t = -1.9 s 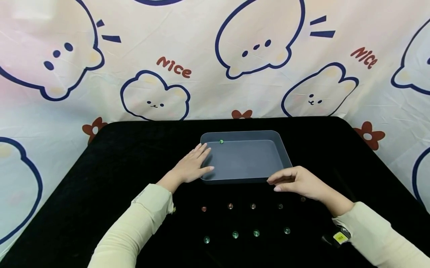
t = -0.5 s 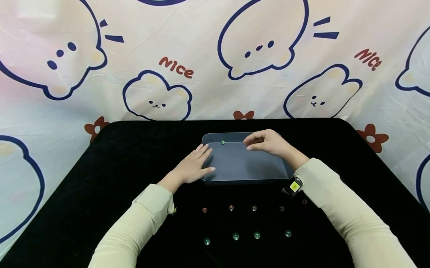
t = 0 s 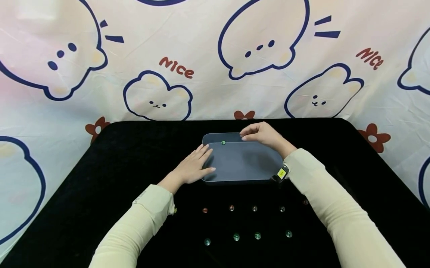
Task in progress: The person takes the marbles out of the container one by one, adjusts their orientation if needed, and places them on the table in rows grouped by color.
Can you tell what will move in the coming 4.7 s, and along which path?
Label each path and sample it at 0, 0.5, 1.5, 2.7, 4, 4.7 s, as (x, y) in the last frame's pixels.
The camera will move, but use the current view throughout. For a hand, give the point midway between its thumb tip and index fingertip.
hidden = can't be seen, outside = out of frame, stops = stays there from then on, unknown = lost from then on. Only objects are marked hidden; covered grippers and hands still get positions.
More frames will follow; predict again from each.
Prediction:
right hand: (236, 137) (231, 133) (221, 141) (219, 145) (218, 138) (222, 143)

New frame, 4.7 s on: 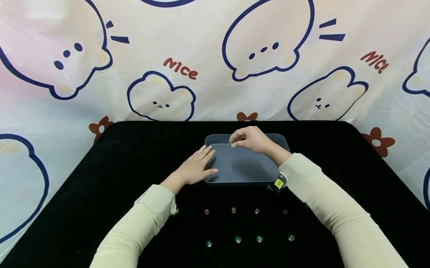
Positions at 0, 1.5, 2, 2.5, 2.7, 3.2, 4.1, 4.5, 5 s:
green glass marble: (232, 145) (252, 163) (263, 171) (276, 178) (282, 182) (295, 188) (309, 221) (315, 231) (317, 235)
right hand: (225, 144) (246, 163) (258, 171) (271, 178) (277, 181) (292, 189) (306, 222) (312, 233) (313, 236)

